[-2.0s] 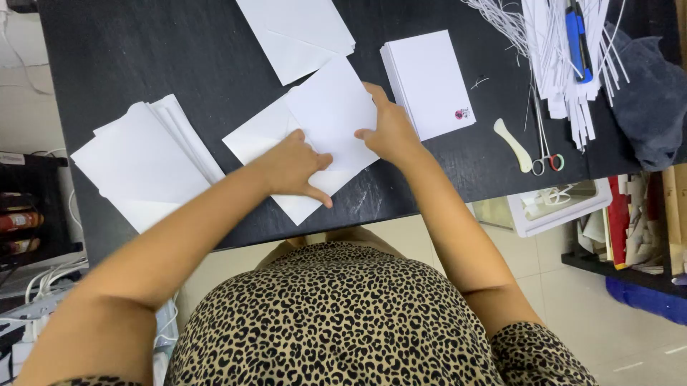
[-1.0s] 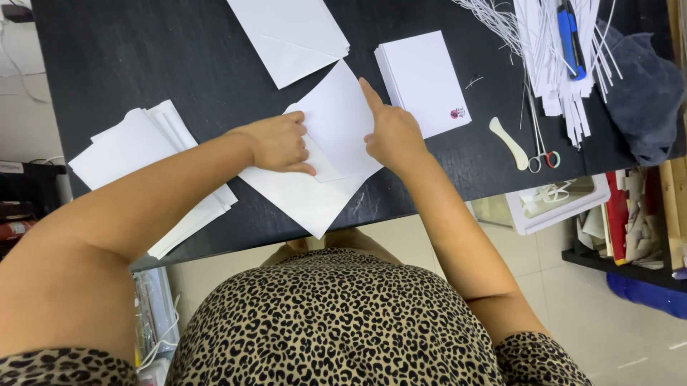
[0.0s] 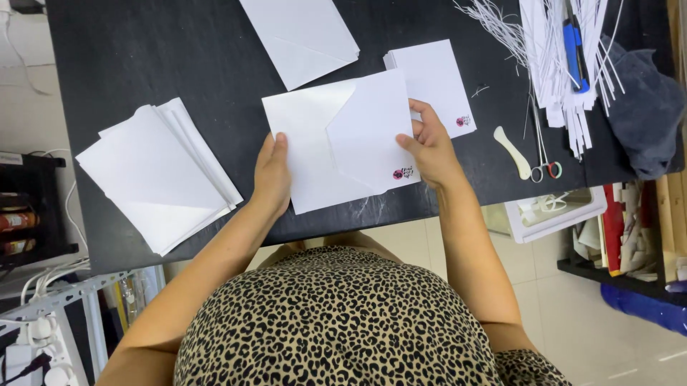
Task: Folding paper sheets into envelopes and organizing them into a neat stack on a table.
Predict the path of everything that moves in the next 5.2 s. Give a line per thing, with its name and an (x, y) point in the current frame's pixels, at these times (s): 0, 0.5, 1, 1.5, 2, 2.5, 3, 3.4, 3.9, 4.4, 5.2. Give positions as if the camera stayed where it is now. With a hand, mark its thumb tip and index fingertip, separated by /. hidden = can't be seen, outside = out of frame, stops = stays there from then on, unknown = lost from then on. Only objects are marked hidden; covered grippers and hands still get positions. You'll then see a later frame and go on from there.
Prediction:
white envelope: (313, 147) (320, 146) (322, 156) (197, 144) (139, 175) stops
white card with red logo: (370, 131) (346, 132) hidden hidden hidden hidden hidden hidden hidden hidden hidden
white envelope: (301, 36) (301, 36) (301, 36) (301, 36) (301, 36) (299, 17) (323, 97) (288, 158) (293, 155) (289, 166) (306, 179)
white card with red logo: (435, 86) (435, 86) (435, 86) (435, 86) (435, 86) (429, 92) (453, 99) (457, 95) (363, 115) (354, 143) (354, 145)
left hand: (281, 132)/(281, 125) (295, 132)/(292, 119) (301, 154)/(289, 130) (179, 150)/(126, 141) (78, 190)/(17, 168) (330, 30)/outside (297, 97)/(295, 104) (331, 158)/(321, 158) (306, 223)/(333, 172) (320, 226)/(325, 181) (324, 198)/(304, 169)
right hand: (397, 138)/(400, 103) (356, 149)/(358, 115) (401, 98)/(389, 96) (281, 190)/(273, 194) (421, 102)/(427, 93) (421, 126)/(472, 86) (462, 115)/(473, 114) (467, 116)/(489, 95) (391, 141)/(398, 120) (383, 165)/(386, 111) (382, 158)/(380, 112)

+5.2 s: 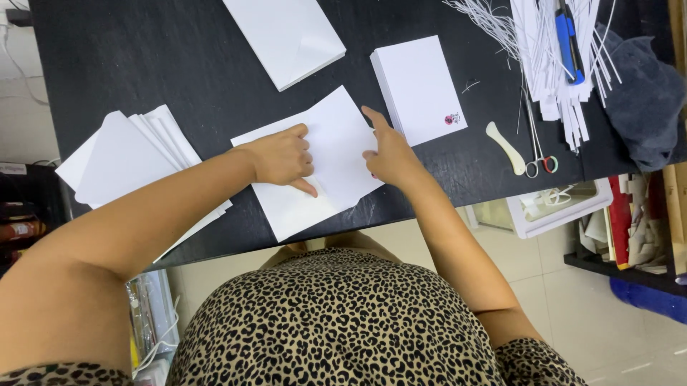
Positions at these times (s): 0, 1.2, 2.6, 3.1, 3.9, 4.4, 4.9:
white envelope: (295, 180) (283, 143) (271, 161) (112, 185) (120, 190) (160, 169) (160, 169)
white card with red logo: (341, 145) (341, 125) hidden hidden hidden hidden hidden
white envelope: (286, 36) (286, 36) (286, 36) (286, 36) (286, 36) (289, 18) (279, 38)
white card with red logo: (422, 90) (422, 90) (422, 90) (422, 90) (422, 90) (446, 66) (445, 75)
left hand: (314, 199)/(293, 171) (252, 138)/(256, 123) (275, 156)/(257, 132) (217, 165)/(112, 153) (143, 119)/(104, 98) (264, 74)/outside (258, 78)/(247, 55)
right hand: (369, 157)/(366, 111) (367, 139)/(363, 122) (342, 92)/(326, 108) (261, 173)/(257, 183) (203, 194)/(179, 176) (439, 108)/(492, 78) (448, 109)/(468, 106)

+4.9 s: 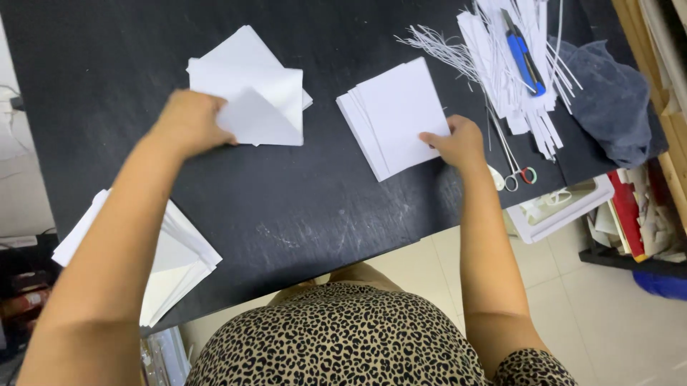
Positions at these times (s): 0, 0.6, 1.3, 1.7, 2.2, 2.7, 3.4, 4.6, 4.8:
white envelope: (249, 102) (263, 209) (280, 209) (268, 208) (256, 207) (269, 217) (280, 224) (255, 181) (251, 181)
white card with red logo: (404, 116) (414, 116) (426, 111) (332, 173) (319, 192) (332, 170) (323, 174) (333, 156) (326, 157)
left hand: (235, 139)/(223, 120) (297, 210)/(289, 217) (322, 254)/(325, 188) (290, 281)/(294, 223) (279, 280)/(279, 240) (329, 262)/(312, 228) (304, 224)/(281, 206) (238, 163)/(197, 136) (218, 171)/(224, 156)
right hand: (421, 139)/(439, 133) (428, 136)/(439, 135) (446, 137)/(452, 124) (354, 199)/(369, 199) (337, 217)/(357, 218) (367, 200)/(369, 151) (329, 173)/(343, 150) (348, 158)/(343, 134) (341, 158)/(339, 135)

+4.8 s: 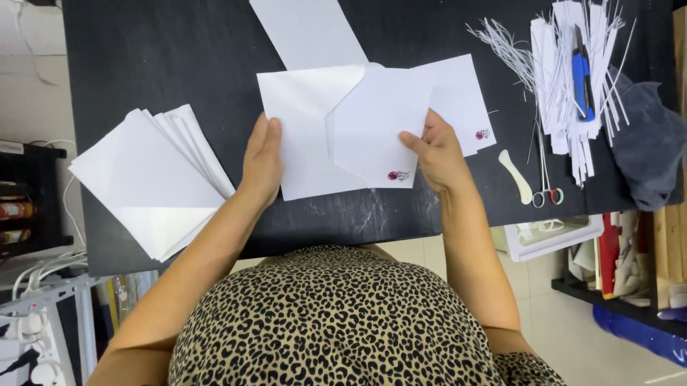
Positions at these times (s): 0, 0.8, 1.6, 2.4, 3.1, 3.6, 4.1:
white envelope: (309, 133) (289, 150) (146, 183) (135, 168) stops
white envelope: (308, 32) (308, 32) (308, 32) (314, 29) (301, 62) (305, 161) (312, 161)
white card with red logo: (459, 102) (459, 102) (459, 102) (452, 96) (469, 101) (411, 130) (407, 131)
left hand: (272, 116)/(275, 101) (258, 157)/(233, 130) (186, 170)/(152, 139) (271, 77)/(297, 18) (318, 122)/(310, 117) (374, 179)/(350, 178) (306, 225)/(354, 180)
right hand: (398, 132)/(401, 108) (430, 80)/(411, 75) (199, 185)/(201, 180) (441, 127)/(480, 101) (483, 120)/(495, 118) (417, 141)/(421, 120) (417, 155)/(434, 134)

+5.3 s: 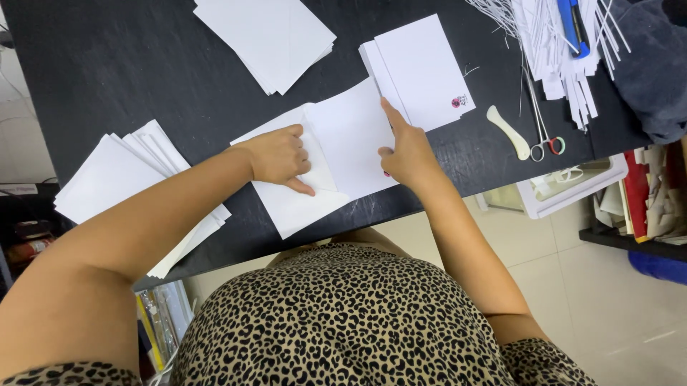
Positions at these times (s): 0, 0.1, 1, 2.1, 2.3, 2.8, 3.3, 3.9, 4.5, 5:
white envelope: (292, 177) (294, 180) (272, 133) (140, 204) (106, 220) (125, 211) (126, 204) stops
white card with red logo: (354, 139) (351, 140) (326, 114) hidden hidden hidden hidden hidden hidden hidden
white envelope: (266, 38) (266, 38) (266, 38) (266, 38) (266, 38) (260, 24) (275, 60) (307, 167) stops
white card with red logo: (425, 71) (425, 71) (425, 71) (425, 71) (425, 71) (425, 71) (425, 71) (425, 71) (428, 70) (396, 149)
left hand: (312, 196)/(289, 168) (315, 200)/(292, 171) (243, 133)/(240, 120) (127, 222)/(79, 219) (152, 205)/(115, 178) (168, 186)/(134, 161) (224, 159)/(217, 127) (280, 190)/(286, 169) (341, 196)/(299, 131) (338, 192)/(304, 135)
right hand: (385, 156)/(385, 105) (382, 153)/(377, 104) (356, 130)/(349, 103) (207, 196)/(207, 189) (165, 221)/(168, 211) (271, 76)/(300, 22) (331, 30)/(309, 6) (402, 73)/(436, 33) (421, 100)/(478, 59) (415, 169)/(411, 161)

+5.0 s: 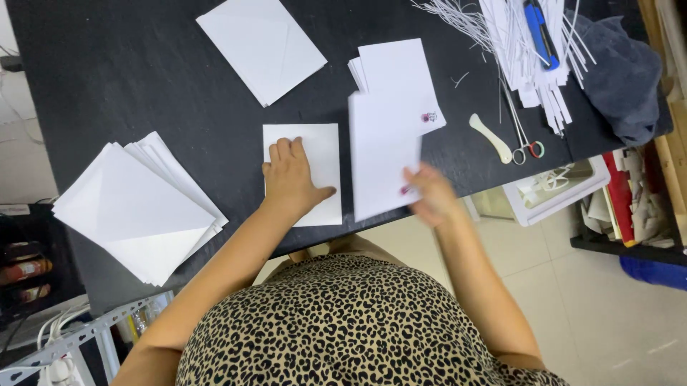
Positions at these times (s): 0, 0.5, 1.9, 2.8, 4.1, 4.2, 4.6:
white envelope: (304, 174) (282, 181) (293, 163) (312, 207) (303, 152) (295, 145) (275, 151)
white card with red logo: (386, 155) (337, 167) (355, 166) (354, 153) (362, 132) (362, 127) (340, 133)
left hand: (332, 196)/(298, 143) (324, 185)/(290, 150) (274, 226)/(314, 198) (311, 228)/(307, 195) (257, 122)/(228, 93) (252, 134)/(255, 128) (241, 132)/(249, 118)
right hand: (404, 173)/(401, 166) (347, 196)/(368, 173) (371, 184)/(397, 162) (384, 165)/(390, 138) (386, 147)/(381, 124) (389, 144)/(385, 123) (365, 149)/(360, 131)

